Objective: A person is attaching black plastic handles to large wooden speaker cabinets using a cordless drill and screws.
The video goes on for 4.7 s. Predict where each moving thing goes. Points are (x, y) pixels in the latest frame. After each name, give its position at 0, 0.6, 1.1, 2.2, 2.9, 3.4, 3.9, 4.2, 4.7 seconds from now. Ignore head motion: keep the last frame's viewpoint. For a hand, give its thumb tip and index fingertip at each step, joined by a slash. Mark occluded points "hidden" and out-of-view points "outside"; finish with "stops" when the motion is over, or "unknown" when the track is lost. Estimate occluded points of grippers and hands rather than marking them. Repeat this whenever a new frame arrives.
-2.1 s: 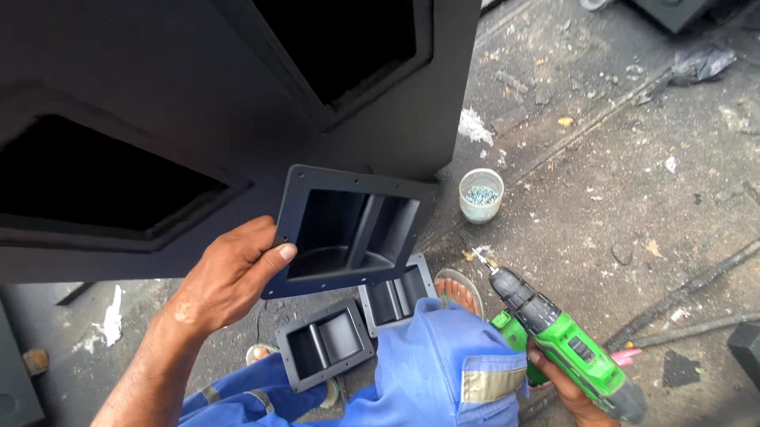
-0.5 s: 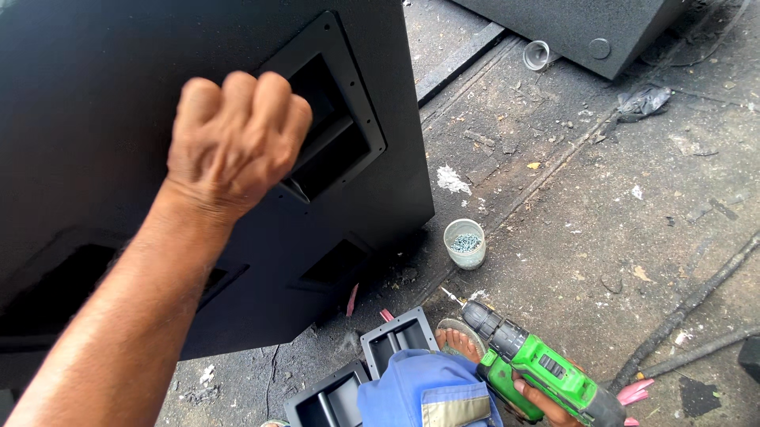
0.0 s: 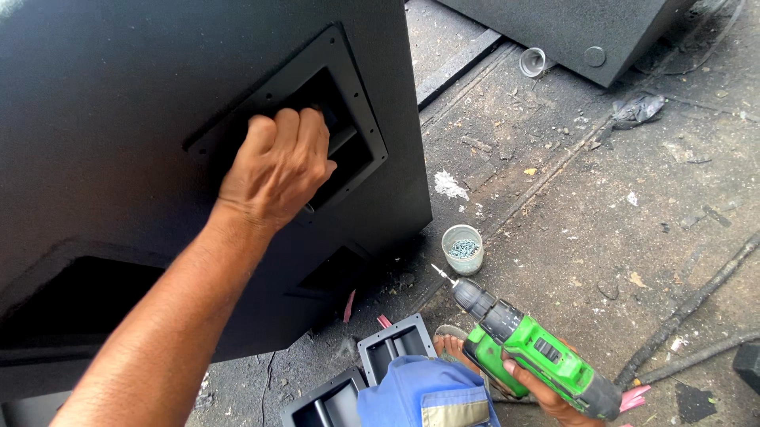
green cordless drill: (537, 351) (483, 309) (430, 271) (426, 277) (419, 272) (415, 268) (412, 263) (431, 287) (521, 359)
silver screw: (437, 269) (387, 225) (349, 192) (352, 196) (352, 195) (350, 193) (348, 192) stops
left hand: (334, 151)/(304, 146) (301, 141)/(310, 165) (314, 144)/(321, 158) (322, 140)/(322, 151) (325, 142)/(329, 155) (328, 141)/(331, 155) (319, 138)/(326, 150) (325, 212)/(340, 189) (359, 285)/(361, 283)
right hand: (517, 364)/(557, 365) (468, 316)/(455, 325) (413, 280)/(419, 281) (417, 284)/(426, 276) (409, 277)/(421, 275) (410, 267)/(415, 265) (407, 258)/(411, 243) (420, 294)/(431, 292) (497, 375)/(520, 340)

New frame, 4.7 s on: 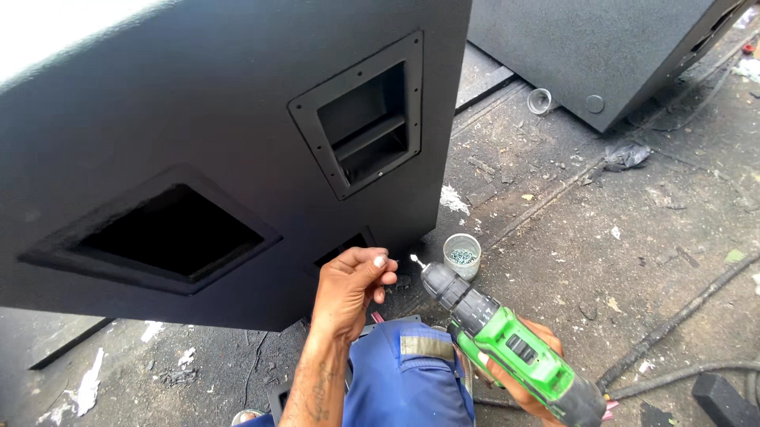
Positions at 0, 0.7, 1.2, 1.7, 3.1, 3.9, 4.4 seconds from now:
green cordless drill: (511, 346) (517, 343) (476, 277) (450, 193) (461, 195) (442, 182) (415, 352)
silver screw: (391, 261) (388, 267) (387, 165) (361, 80) stops
left hand: (385, 256)/(385, 256) (387, 264)/(396, 264) (388, 158)/(400, 171) (363, 93)/(384, 86) (367, 90)/(391, 82) (357, 228)/(357, 221) (253, 296)/(268, 283)
right hand: (487, 359)/(511, 330) (493, 364)/(519, 315) (447, 287)/(481, 223) (416, 210)/(456, 143) (428, 208)/(465, 134) (438, 191)/(445, 126) (384, 383)/(387, 302)

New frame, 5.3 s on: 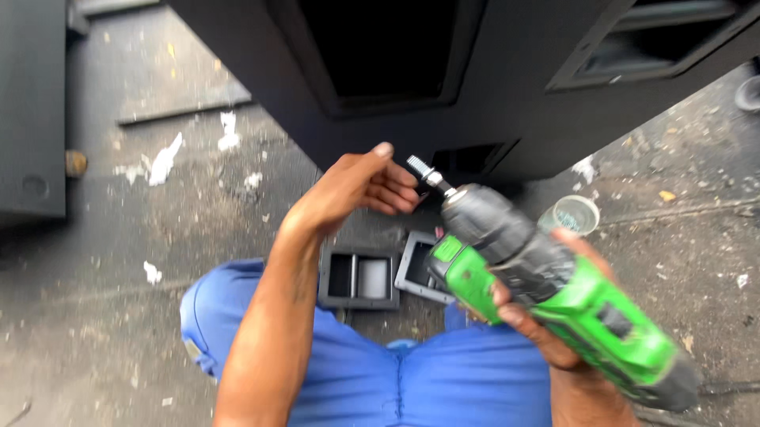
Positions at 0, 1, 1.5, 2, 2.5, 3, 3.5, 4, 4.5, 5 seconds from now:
green cordless drill: (564, 302) (581, 279) (640, 310) (547, 261) (475, 202) (442, 180) (448, 176) (460, 177) (463, 173) (412, 148)
black recessed plastic handle: (359, 278) (328, 246) (394, 71) (373, 16) (382, 22) (391, 25) (402, 31) (407, 42) (412, 39) (393, 42)
silver screw: (417, 165) (462, 131) (599, 160) (487, 91) (424, 41) (418, 12) (431, 24) (441, 31) (449, 33) (422, 3)
left hand: (387, 157)/(408, 188) (323, 246)/(320, 237) (394, 99)/(389, 79) (389, 52)/(385, 42) (397, 59)/(398, 83) (403, 60)/(377, 103) (407, 65)/(409, 93) (410, 70)/(422, 74) (412, 68)/(423, 71) (405, 72)/(392, 108)
right hand: (532, 309)/(560, 234) (527, 294)/(595, 219) (584, 340)/(602, 293) (499, 276)/(593, 218) (427, 230)/(517, 164) (399, 192)/(486, 137) (419, 212)/(484, 152) (438, 220)/(507, 160) (455, 214)/(513, 155) (428, 165)/(459, 62)

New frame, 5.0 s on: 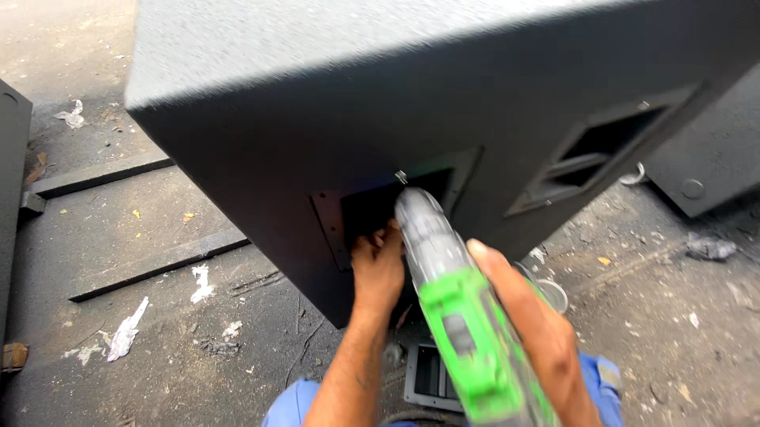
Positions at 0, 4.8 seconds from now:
green cordless drill: (461, 314) outside
left hand: (394, 222)/(390, 253) (540, 307)/(545, 314)
right hand: (478, 326)/(480, 247) outside

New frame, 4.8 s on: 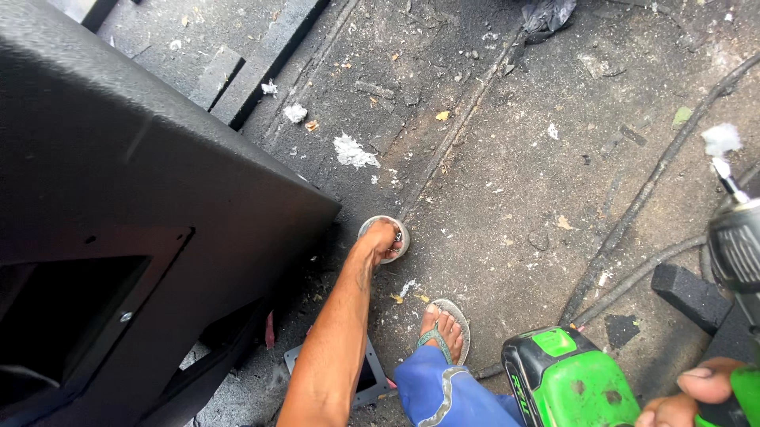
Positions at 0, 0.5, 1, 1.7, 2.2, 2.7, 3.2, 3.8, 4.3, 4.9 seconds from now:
green cordless drill: (665, 356) (680, 350) (698, 342) (722, 373) outside outside outside outside outside (756, 391)
handful of silver screws: (395, 238) (398, 235) (380, 229) (351, 267) (305, 380) (345, 292) (366, 256) (365, 251) (367, 257) (369, 258)
left hand: (392, 227)/(401, 228) (398, 217)/(401, 223) (390, 231)/(389, 229) (350, 261)/(352, 268) (309, 361)/(302, 363) (347, 267)/(352, 241) (367, 236)/(372, 220) (365, 226)/(380, 209) (374, 246)/(386, 211) (378, 250)/(381, 220)

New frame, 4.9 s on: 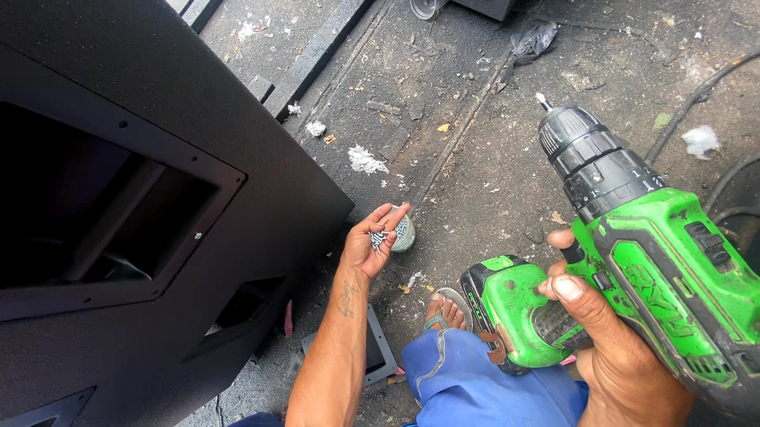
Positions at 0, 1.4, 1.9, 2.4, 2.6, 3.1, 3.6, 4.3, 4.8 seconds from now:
green cordless drill: (641, 259) (629, 257) (464, 277) (462, 282) (455, 276) (504, 270) (459, 371) outside outside
handful of silver screws: (378, 240) (380, 246) (408, 289) (398, 306) (395, 318) (325, 345) (262, 370) outside outside
left hand: (385, 231)/(388, 208) (384, 234)/(398, 213) (417, 279)/(410, 253) (404, 273)/(416, 275) (410, 276)/(406, 295) (363, 234)/(373, 244) (260, 332)/(282, 313) outside outside
right hand: (558, 274)/(584, 242) (546, 278)/(565, 244) (437, 295)/(484, 221) (423, 301)/(483, 224) (421, 291)/(472, 221) (456, 280)/(519, 212) (405, 371)/(459, 300) outside outside

